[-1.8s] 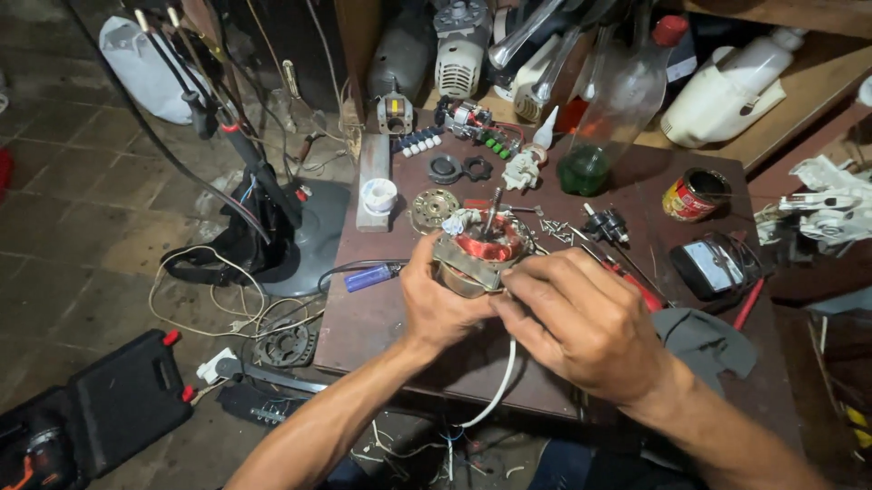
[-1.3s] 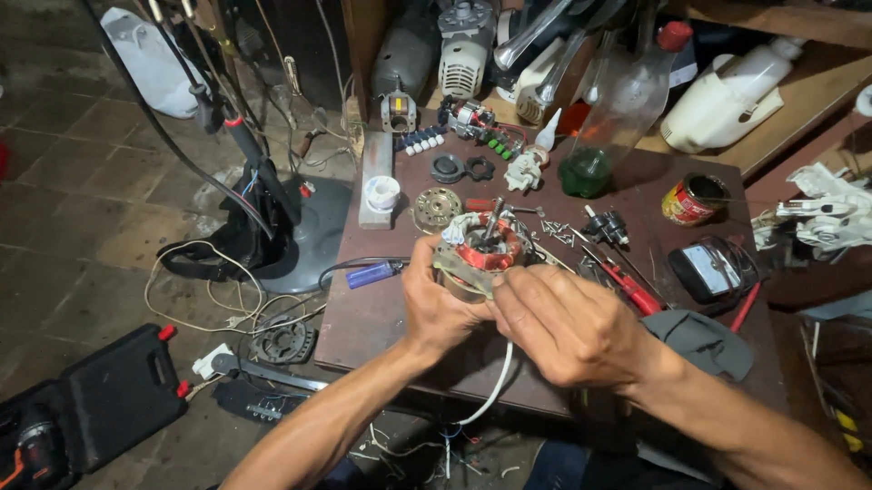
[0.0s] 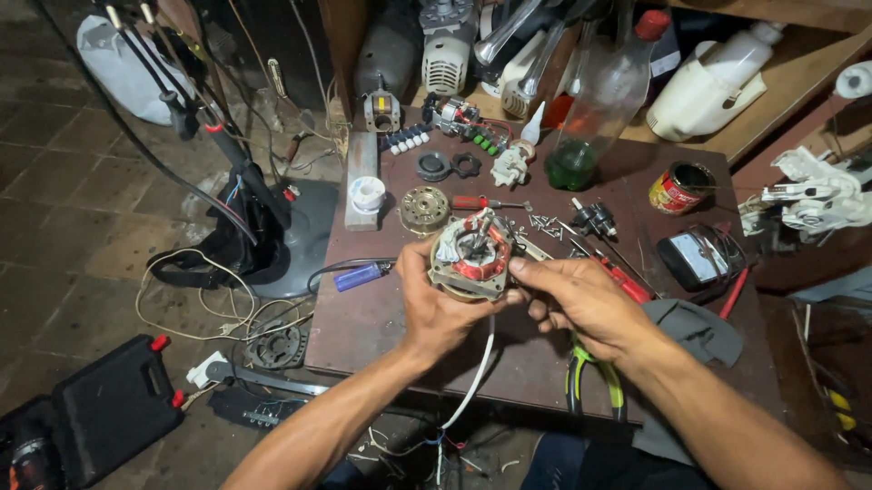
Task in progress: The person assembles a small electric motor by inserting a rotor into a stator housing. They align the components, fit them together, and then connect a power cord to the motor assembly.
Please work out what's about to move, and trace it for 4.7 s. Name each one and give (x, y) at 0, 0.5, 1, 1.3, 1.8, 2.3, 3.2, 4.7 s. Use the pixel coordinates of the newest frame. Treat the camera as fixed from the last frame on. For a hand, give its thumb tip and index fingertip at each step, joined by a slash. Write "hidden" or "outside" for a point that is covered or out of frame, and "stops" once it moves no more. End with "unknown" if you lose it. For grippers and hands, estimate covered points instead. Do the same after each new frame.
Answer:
small electric motor with white cable: (471, 259) (486, 255) (457, 235) (439, 226) (438, 261) (420, 276) (435, 310) (441, 286)
left hand: (503, 306)/(435, 245) (521, 303)/(461, 254) (472, 286)/(444, 225) (446, 266)/(436, 209) (439, 301)/(427, 255) (399, 311)/(412, 283) (402, 307)/(438, 319) (419, 282)/(429, 268)
right hand: (511, 265)/(506, 285) (526, 256)/(526, 277) (574, 286)/(575, 302) (594, 331)/(610, 321) (587, 332)/(611, 314) (583, 327)/(606, 311) (494, 345)/(499, 232) (460, 333)/(458, 244)

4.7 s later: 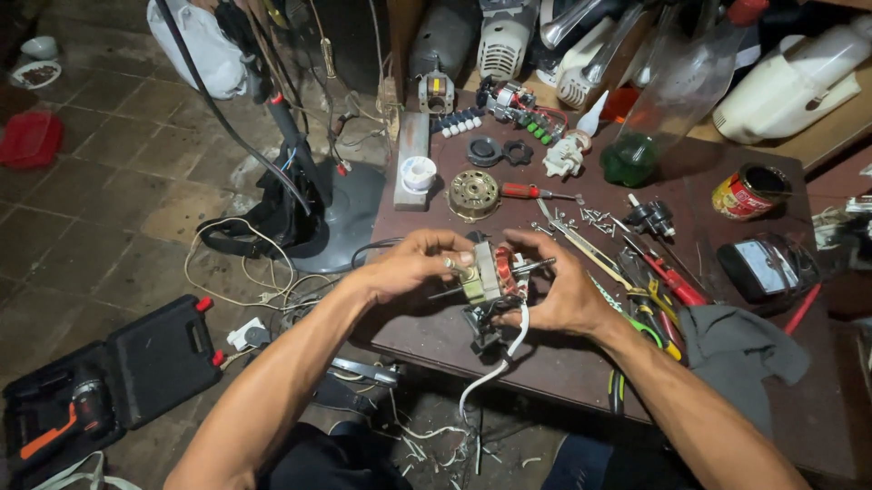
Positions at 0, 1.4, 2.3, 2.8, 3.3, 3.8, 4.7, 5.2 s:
small electric motor with white cable: (490, 272) (509, 283) (522, 284) (511, 290) (510, 291) (509, 288) (512, 292) (513, 295)
left hand: (470, 265)/(479, 252) (464, 298)/(515, 251) (489, 280)/(524, 257) (463, 275)/(521, 263) (450, 273)/(519, 261) (446, 270)/(516, 260) (449, 273)/(517, 262) (452, 279)/(520, 262)
right hand: (505, 321)/(510, 231) (541, 338)/(537, 248) (590, 338)/(596, 314) (516, 387)/(546, 375) (510, 372)/(544, 368) (521, 360)/(540, 357) (611, 352)/(609, 343) (611, 362)/(613, 354)

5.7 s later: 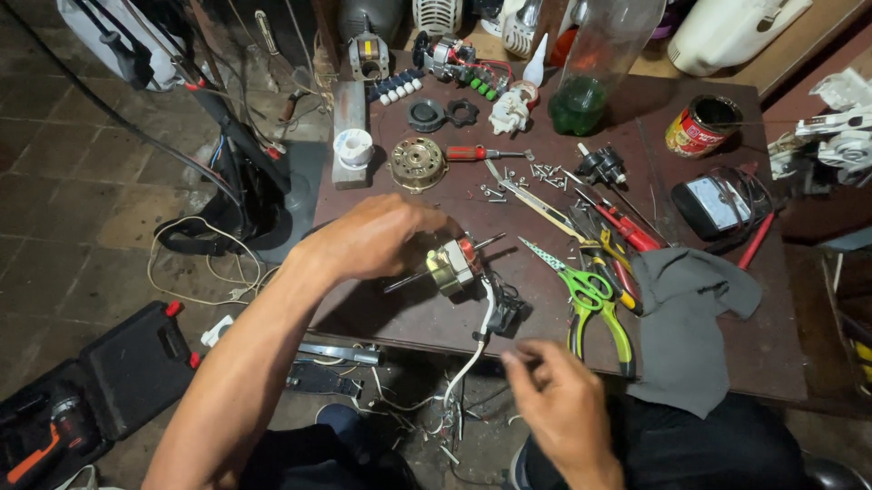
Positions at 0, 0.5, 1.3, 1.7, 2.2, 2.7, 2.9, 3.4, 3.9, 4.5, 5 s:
left hand: (396, 249)/(456, 228) (429, 256)/(452, 244) (442, 276)/(472, 255) (413, 269)/(465, 236) (405, 281)/(470, 249) (404, 291)/(471, 230) (437, 315)/(429, 224) (447, 301)/(430, 246) (451, 296)/(434, 251) (440, 300)/(422, 234) (398, 266)/(380, 210)
right hand: (508, 361)/(519, 346) (482, 346)/(496, 348) (497, 340)/(511, 332) (495, 344)/(512, 334) (498, 347)/(511, 334) (498, 354)/(513, 340) (533, 361)/(538, 337) (490, 291)/(457, 206) (478, 287)/(443, 224) (487, 285)/(452, 201) (587, 272)/(583, 233)

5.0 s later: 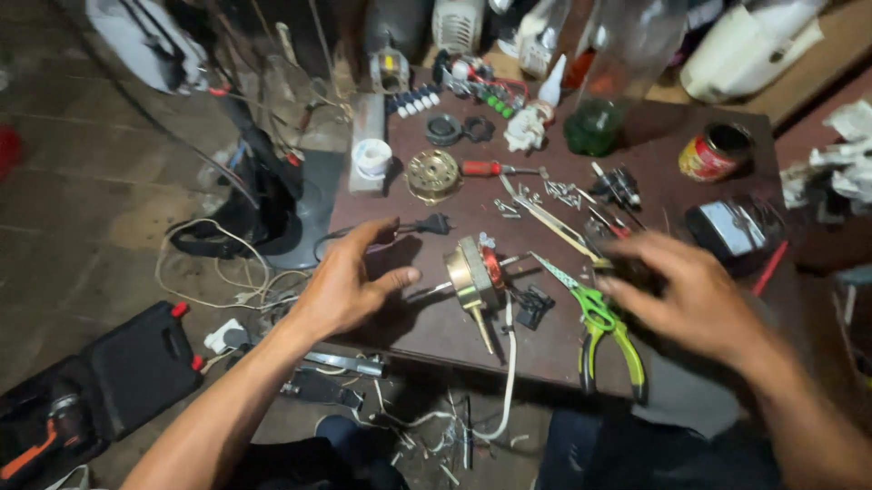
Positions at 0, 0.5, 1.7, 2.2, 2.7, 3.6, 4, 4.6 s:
black power cord with plug: (432, 225) (432, 225) (431, 220) (296, 97) outside outside outside hidden
left hand: (415, 276)/(399, 220) (286, 183)/(289, 184) (386, 225)/(400, 211) (266, 125)/(265, 111) outside outside outside (260, 52)/(202, 5)
right hand: (604, 290)/(601, 251) (630, 281)/(632, 275) (473, 120)/(475, 88) outside outside outside outside unknown

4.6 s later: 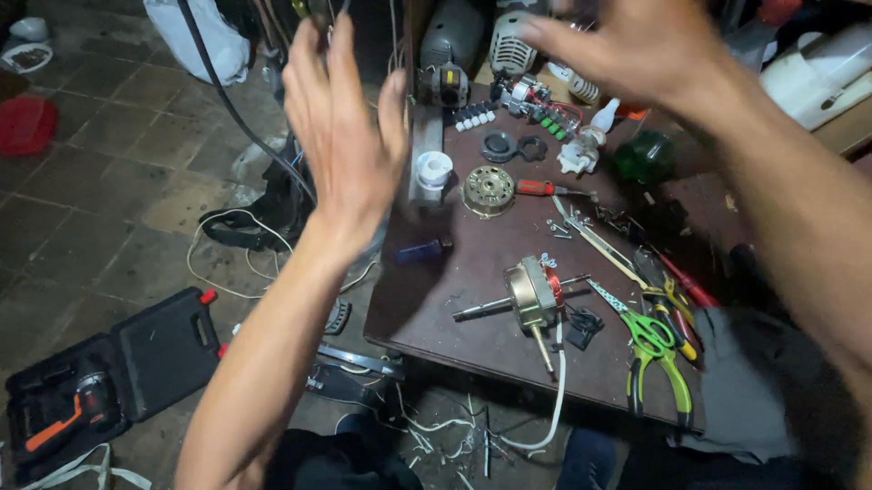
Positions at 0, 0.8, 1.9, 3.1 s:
left hand: (393, 81)/(353, 35) (481, 312)/(470, 322) (482, 317)/(469, 323) (436, 95)/(443, 74)

